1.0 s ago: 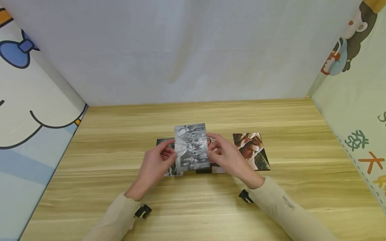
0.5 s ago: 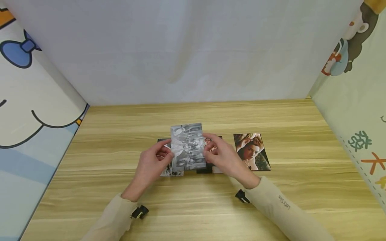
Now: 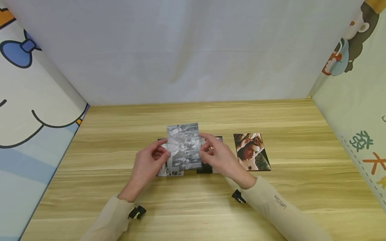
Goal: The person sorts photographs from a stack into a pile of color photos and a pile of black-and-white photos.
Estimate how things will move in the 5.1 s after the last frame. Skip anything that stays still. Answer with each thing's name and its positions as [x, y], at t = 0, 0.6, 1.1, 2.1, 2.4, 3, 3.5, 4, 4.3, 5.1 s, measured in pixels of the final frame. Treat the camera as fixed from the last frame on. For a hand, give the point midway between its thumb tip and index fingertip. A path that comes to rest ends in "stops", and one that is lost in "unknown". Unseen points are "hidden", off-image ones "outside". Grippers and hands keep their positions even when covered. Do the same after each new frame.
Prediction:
black-and-white group photo: [184, 147] [179, 147] [172, 148] [168, 149] [168, 150] [169, 153] [168, 155] stops
left hand: [167, 145] [163, 146] [158, 145] [154, 145] [153, 145] [155, 147] stops
right hand: [196, 142] [190, 142] [185, 142] [181, 143] [180, 143] [181, 146] [180, 148] [180, 150] [181, 150] [182, 146]

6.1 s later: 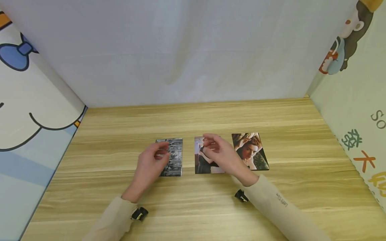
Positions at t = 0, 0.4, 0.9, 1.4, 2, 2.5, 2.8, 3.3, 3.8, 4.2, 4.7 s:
color photo of embracing couple: [209, 155] [209, 155] [209, 155] [209, 155] [209, 155] [209, 155] [209, 154] [207, 155] [204, 149] stops
left hand: [168, 147] [175, 147] [184, 147] [189, 149] [192, 150] [193, 151] [194, 151] [194, 151] [192, 146] unknown
right hand: [200, 141] [208, 141] [216, 143] [220, 144] [219, 145] [219, 146] [218, 146] [218, 146] [216, 140] [217, 139] [214, 140]

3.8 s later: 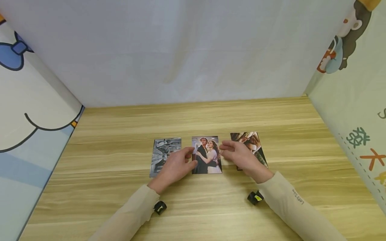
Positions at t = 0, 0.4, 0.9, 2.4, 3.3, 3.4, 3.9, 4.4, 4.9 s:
color photo of embracing couple: [206, 155] [206, 154] [207, 155] [210, 147] [221, 145] [223, 145] [230, 146] [235, 145] [241, 144]
right hand: [218, 145] [219, 144] [216, 145] [222, 137] [232, 136] [234, 136] [240, 137] [245, 136] [250, 135]

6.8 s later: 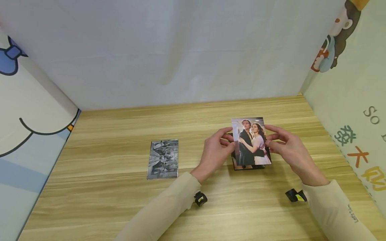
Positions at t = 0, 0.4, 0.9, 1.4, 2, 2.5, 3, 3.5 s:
color photo of embracing couple: [250, 141] [251, 142] [249, 143] [248, 144] [247, 146] [246, 149] stops
left hand: [229, 135] [230, 136] [229, 137] [228, 138] [228, 140] [227, 143] stops
right hand: [259, 133] [259, 133] [256, 135] [255, 136] [253, 139] [252, 140] [251, 142] [250, 143]

